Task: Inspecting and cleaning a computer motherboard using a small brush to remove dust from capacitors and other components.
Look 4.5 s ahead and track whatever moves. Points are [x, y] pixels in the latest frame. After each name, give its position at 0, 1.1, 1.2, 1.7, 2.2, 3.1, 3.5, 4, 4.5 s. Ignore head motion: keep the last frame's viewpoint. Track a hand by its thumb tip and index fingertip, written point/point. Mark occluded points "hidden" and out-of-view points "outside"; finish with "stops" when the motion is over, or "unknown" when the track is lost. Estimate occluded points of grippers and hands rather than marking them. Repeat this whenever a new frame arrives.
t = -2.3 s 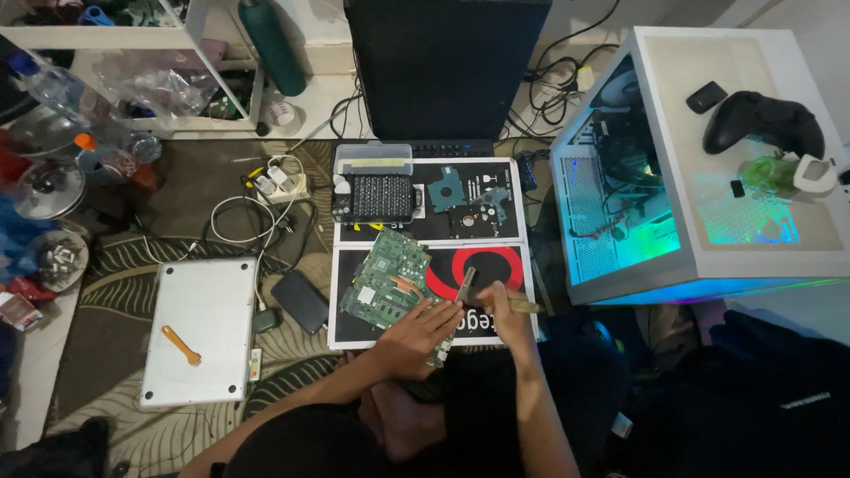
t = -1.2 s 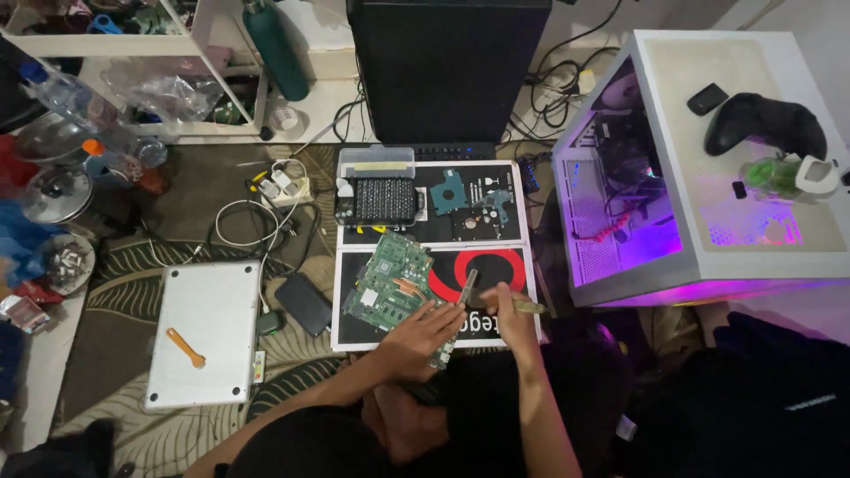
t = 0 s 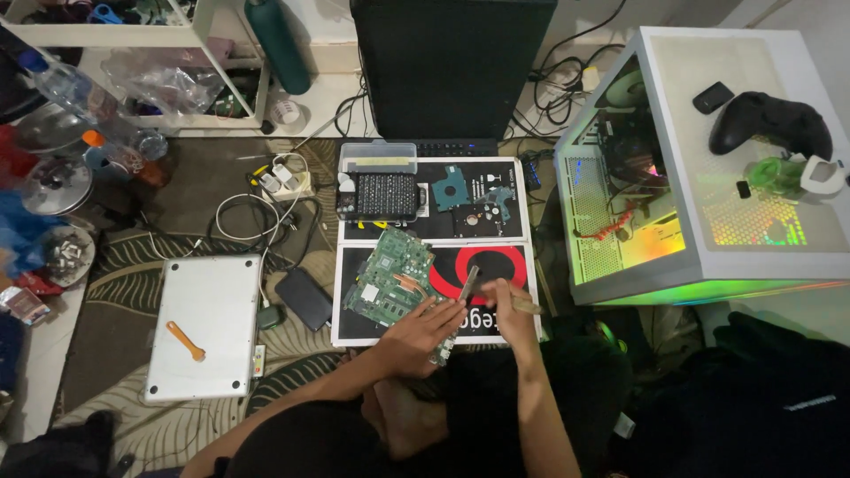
small wooden-handled brush: [511, 301] [511, 302] [512, 301] [513, 301] [512, 301] [512, 301] [513, 302] [511, 296] [509, 283]

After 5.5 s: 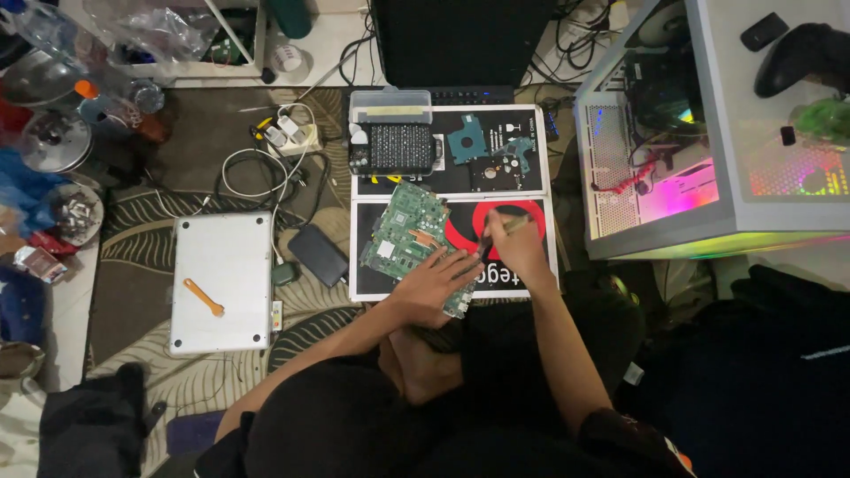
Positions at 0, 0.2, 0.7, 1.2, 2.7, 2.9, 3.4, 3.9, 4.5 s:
small wooden-handled brush: [509, 228] [503, 231] [504, 227] [504, 228] [485, 228] [482, 235] [496, 227] stops
right hand: [490, 215]/[485, 238] [475, 223]/[483, 250] [482, 211]/[489, 239] [478, 210]/[490, 237] [478, 242]/[475, 236] [475, 247]/[476, 240] [489, 229]/[488, 220] stops

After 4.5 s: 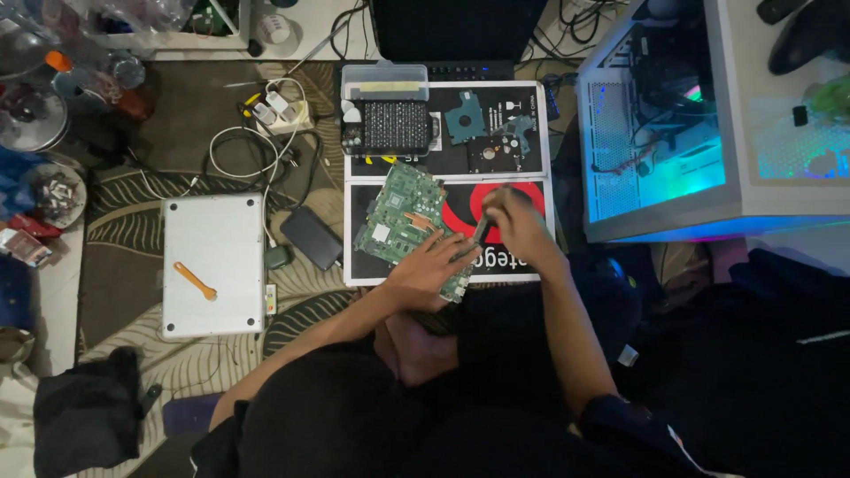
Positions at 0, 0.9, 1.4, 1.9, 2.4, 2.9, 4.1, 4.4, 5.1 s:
small wooden-handled brush: [494, 207] [496, 223] [506, 209] [503, 215] [508, 212] [507, 207] [519, 215] stops
left hand: [448, 298]/[481, 249] [456, 308]/[478, 250] [457, 310]/[480, 249] [458, 309]/[478, 248] [462, 313]/[478, 248] [462, 312]/[478, 248] [453, 302]/[479, 248] [454, 304]/[479, 249] [460, 310]/[479, 246]
right hand: [486, 213]/[487, 206] [487, 239]/[479, 228] [494, 219]/[490, 212] [488, 226]/[482, 216] [492, 219]/[487, 211] [486, 226]/[482, 215] [498, 223]/[491, 215] stops

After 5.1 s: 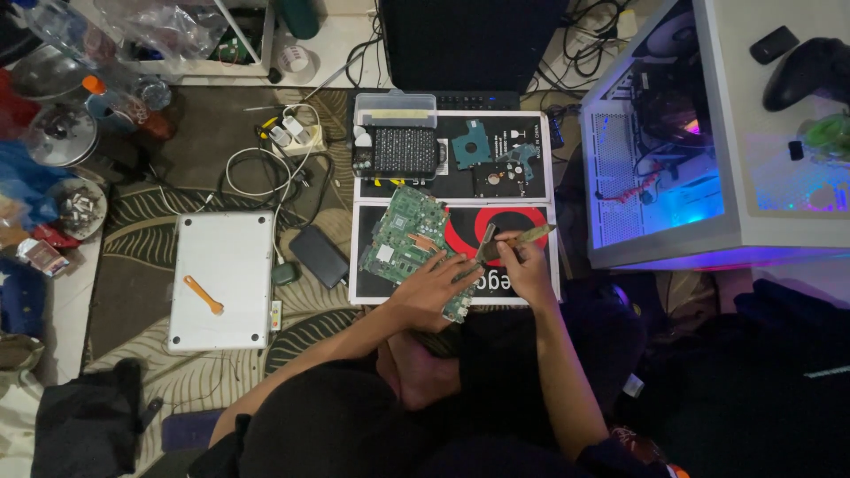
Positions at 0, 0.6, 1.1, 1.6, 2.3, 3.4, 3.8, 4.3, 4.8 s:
right hand: [501, 246]/[495, 241] [499, 246]/[497, 243] [500, 246]/[499, 243] [505, 243]/[501, 243] [514, 238]/[500, 249] stops

